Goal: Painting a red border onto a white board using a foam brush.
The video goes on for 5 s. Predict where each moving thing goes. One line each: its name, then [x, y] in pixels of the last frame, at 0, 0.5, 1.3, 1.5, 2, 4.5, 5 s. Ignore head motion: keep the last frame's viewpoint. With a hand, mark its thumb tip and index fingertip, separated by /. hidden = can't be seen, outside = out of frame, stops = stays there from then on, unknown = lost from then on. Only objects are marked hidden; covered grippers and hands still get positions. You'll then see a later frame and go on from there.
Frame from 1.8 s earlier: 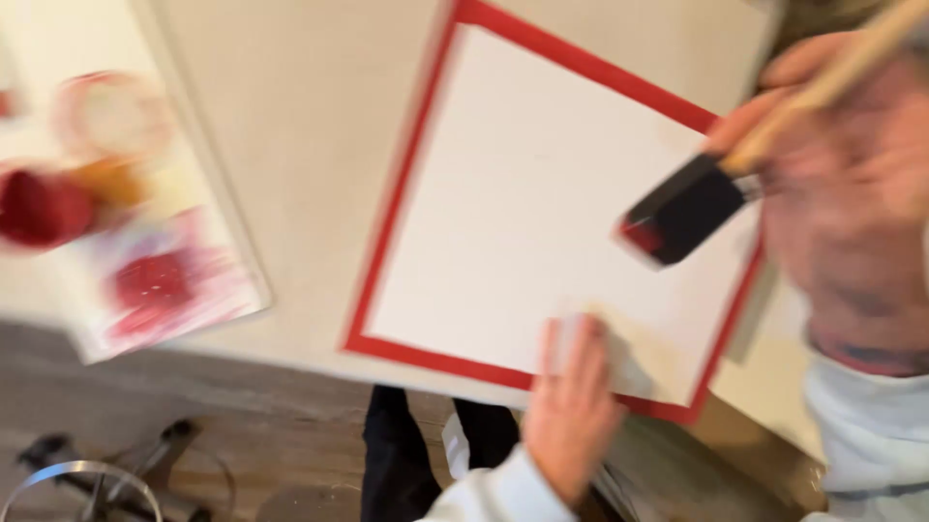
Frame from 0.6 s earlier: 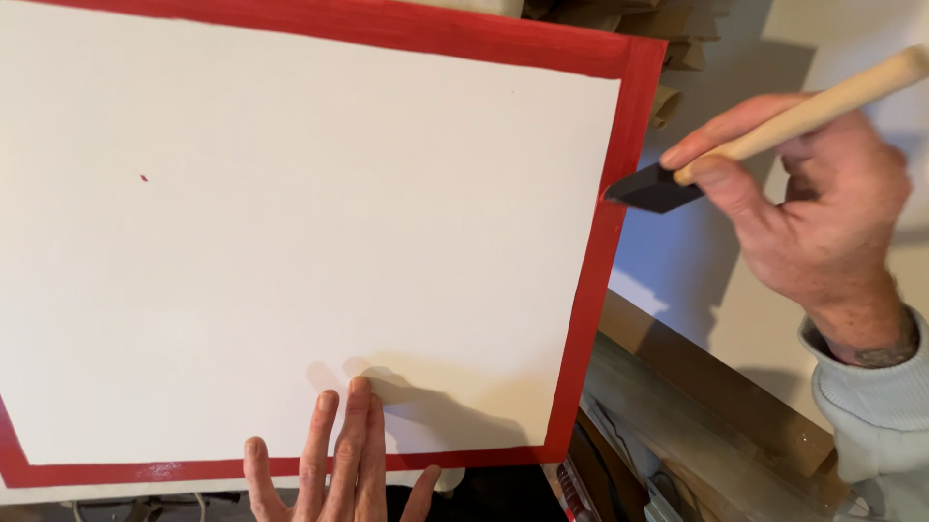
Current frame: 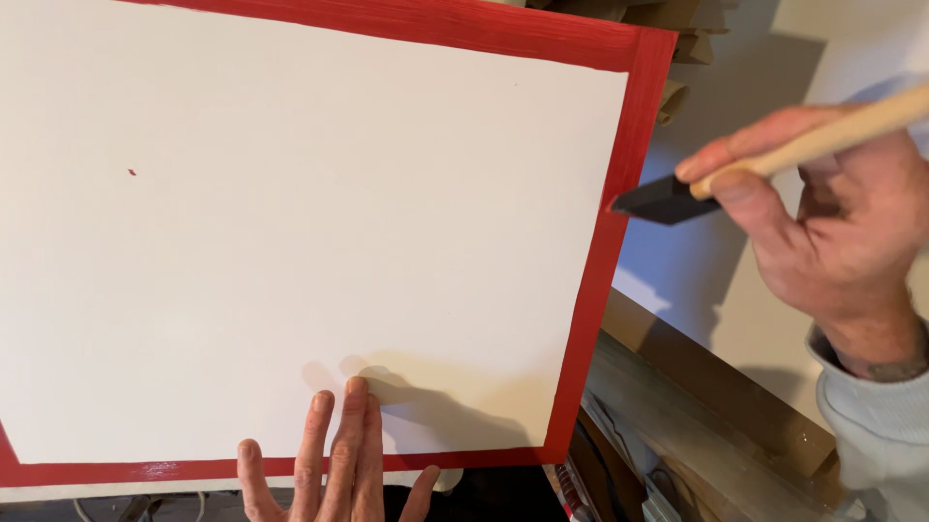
foam brush with wooden handle: [762, 164] [753, 164] [740, 179] [746, 162] [752, 117] outside outside
right hand: [716, 169]/[728, 149] [698, 172]/[717, 149] [687, 189]/[708, 155] [690, 172]/[713, 137] [697, 127]/[726, 108] outside outside

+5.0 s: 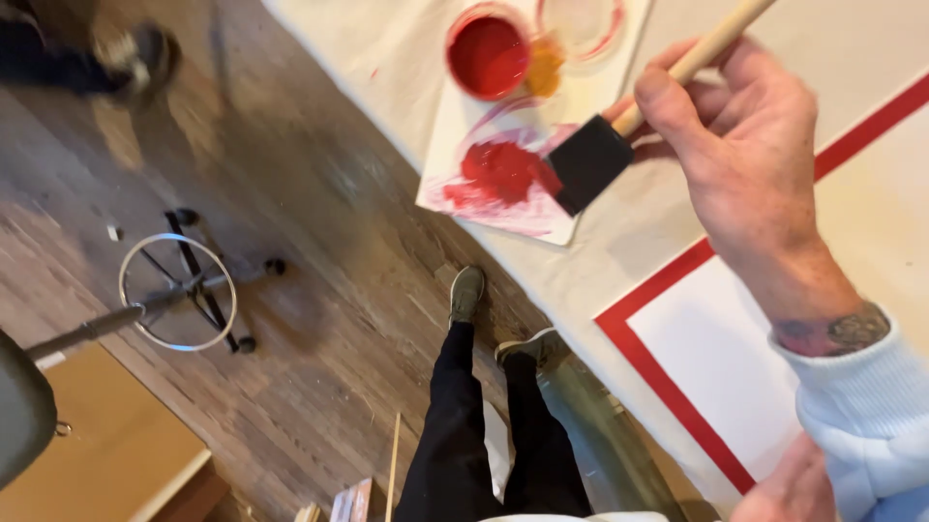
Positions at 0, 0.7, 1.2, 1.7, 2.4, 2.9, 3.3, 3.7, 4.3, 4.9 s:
foam brush with wooden handle: [660, 90] outside outside outside outside outside outside outside outside outside
right hand: [656, 81]/[660, 57] outside outside outside outside outside outside outside outside outside

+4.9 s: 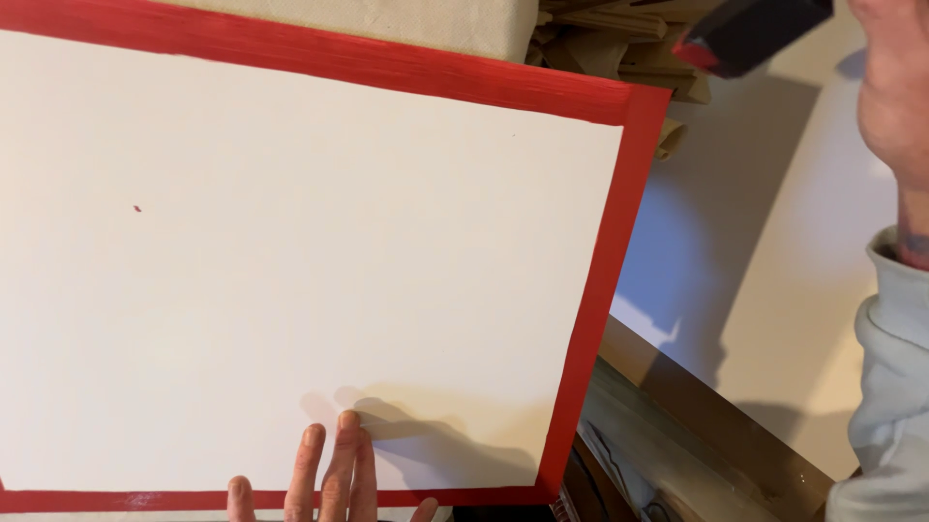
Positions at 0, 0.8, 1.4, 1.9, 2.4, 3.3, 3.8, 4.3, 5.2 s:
foam brush with wooden handle: [784, 15] [808, 22] [665, 112] [570, 78] [520, 59] [673, 428] [637, 411] outside outside
white board with red border: [293, 281] [293, 281] [293, 281] [293, 281] [316, 265] [348, 353] [339, 303] [340, 367] [340, 367]
left hand: [417, 508]/[357, 439] [417, 504]/[365, 428] [415, 485]/[365, 434] outside/[303, 492] outside/[328, 468] [72, 393]/[131, 334] [67, 350]/[97, 282] outside outside
right hand: outside/[798, 36] outside/[802, 35] [677, 12]/[647, 73] unknown

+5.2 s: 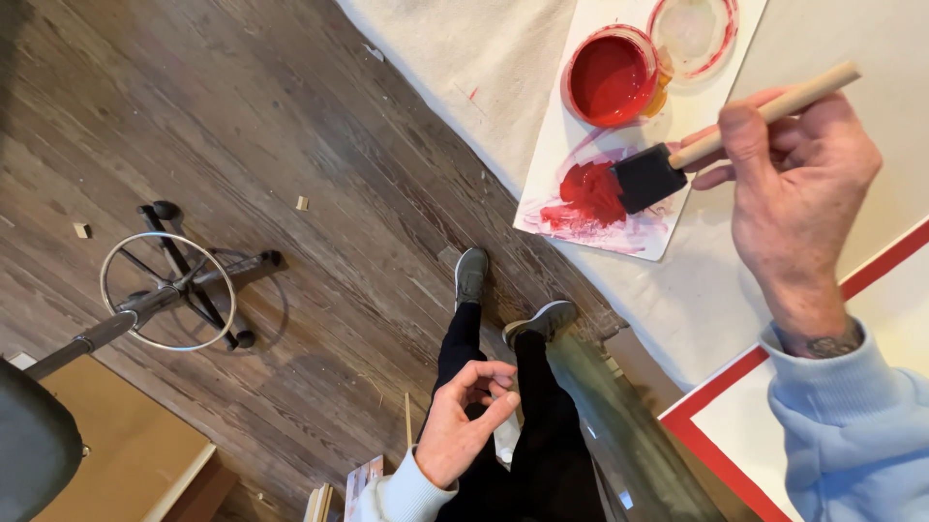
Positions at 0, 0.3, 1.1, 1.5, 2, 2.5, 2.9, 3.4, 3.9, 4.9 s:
foam brush with wooden handle: [726, 141] [721, 140] [736, 140] outside outside outside outside outside outside outside
left hand: [515, 400]/[511, 377] [511, 398]/[509, 375] [525, 414]/[524, 389] [631, 458]/[642, 414] [794, 520]/[836, 454] [774, 497]/[817, 447] [775, 491]/[819, 448] stops
right hand: [738, 108]/[743, 103] [725, 108]/[731, 104] [774, 99]/[761, 108] outside outside outside outside outside outside outside

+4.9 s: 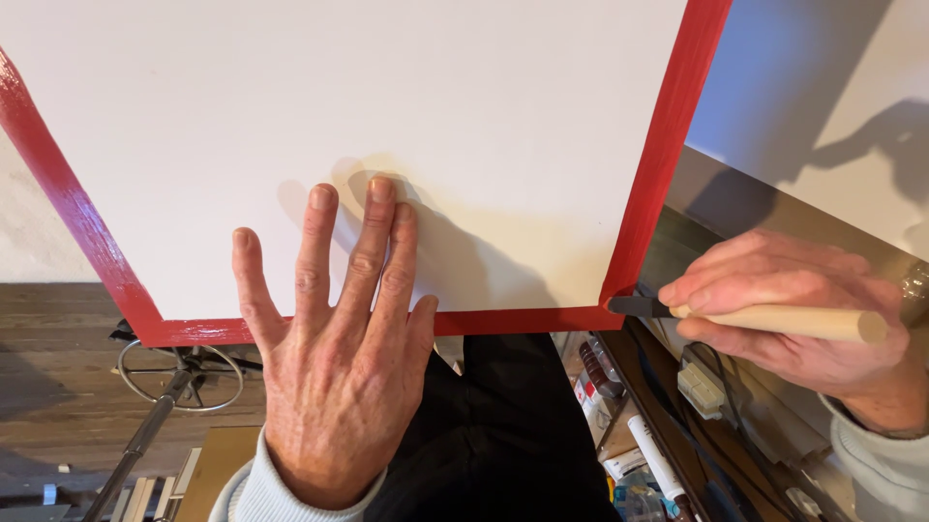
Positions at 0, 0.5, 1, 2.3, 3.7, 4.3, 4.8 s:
foam brush with wooden handle: [733, 315] [733, 318] [731, 311] [717, 352] [741, 347] [712, 326] [730, 299]
right hand: [676, 312]/[698, 288] [682, 316]/[704, 289] [688, 316]/[707, 290] [667, 351]/[694, 320] [679, 343]/[711, 315] [661, 324]/[693, 294] [675, 295]/[699, 261]

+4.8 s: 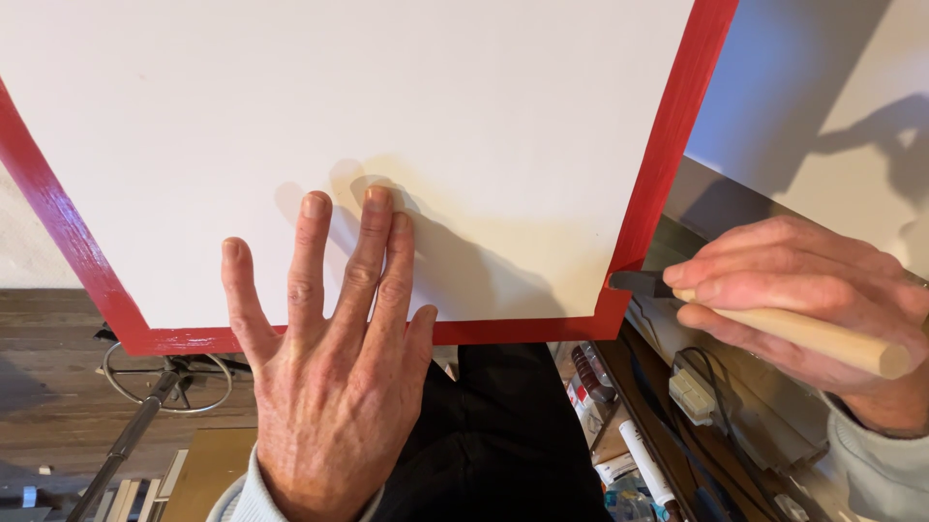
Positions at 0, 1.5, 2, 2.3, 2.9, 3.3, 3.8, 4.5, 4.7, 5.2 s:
foam brush with wooden handle: [737, 313] outside outside outside hidden [884, 309] [794, 305] [798, 332] [788, 370] [782, 376]
right hand: [680, 308]/[706, 274] outside outside outside unknown

